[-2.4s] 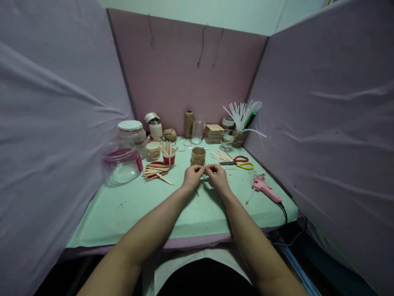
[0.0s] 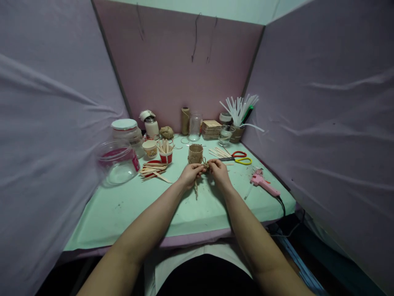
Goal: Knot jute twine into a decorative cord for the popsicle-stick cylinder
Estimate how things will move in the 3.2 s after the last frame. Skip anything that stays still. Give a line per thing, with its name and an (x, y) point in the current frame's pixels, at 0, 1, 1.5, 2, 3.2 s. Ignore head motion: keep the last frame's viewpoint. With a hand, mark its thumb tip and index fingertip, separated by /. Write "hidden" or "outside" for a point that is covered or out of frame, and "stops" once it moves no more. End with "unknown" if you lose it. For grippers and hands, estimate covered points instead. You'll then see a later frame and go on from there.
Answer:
jute twine cord: (204, 169) (204, 170) (197, 166) (193, 164) (186, 161)
left hand: (207, 166)/(207, 167) (206, 163)/(204, 163) (198, 152)/(197, 151) (189, 149)/(187, 149) (183, 146)/(181, 146)
right hand: (209, 162)/(208, 162) (204, 169)/(205, 161) (207, 170)/(206, 160) (221, 158)/(215, 161) (203, 142)/(200, 136)

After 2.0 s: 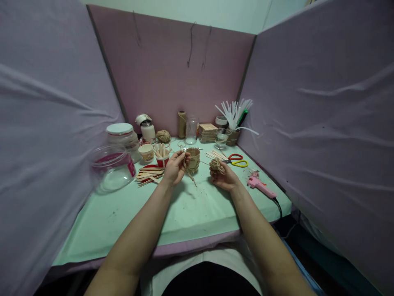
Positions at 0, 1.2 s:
right hand: (218, 162)/(212, 165) (200, 146)/(196, 140)

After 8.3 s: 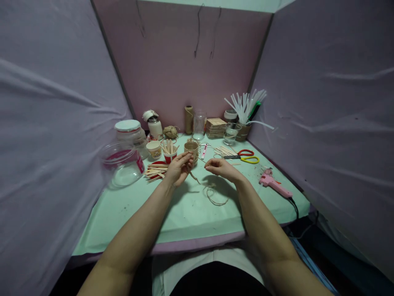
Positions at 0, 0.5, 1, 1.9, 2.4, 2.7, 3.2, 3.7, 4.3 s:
jute twine cord: (198, 178) (194, 168) (200, 168) stops
left hand: (191, 154)/(189, 152) (197, 162)/(195, 157) (200, 168)/(195, 161) (202, 167)/(202, 168) (200, 167)/(203, 170) (201, 168)/(203, 170) (200, 166)/(200, 168) stops
right hand: (206, 166)/(207, 168) (211, 166)/(209, 155) (203, 166)/(200, 167) (203, 165)/(204, 166) stops

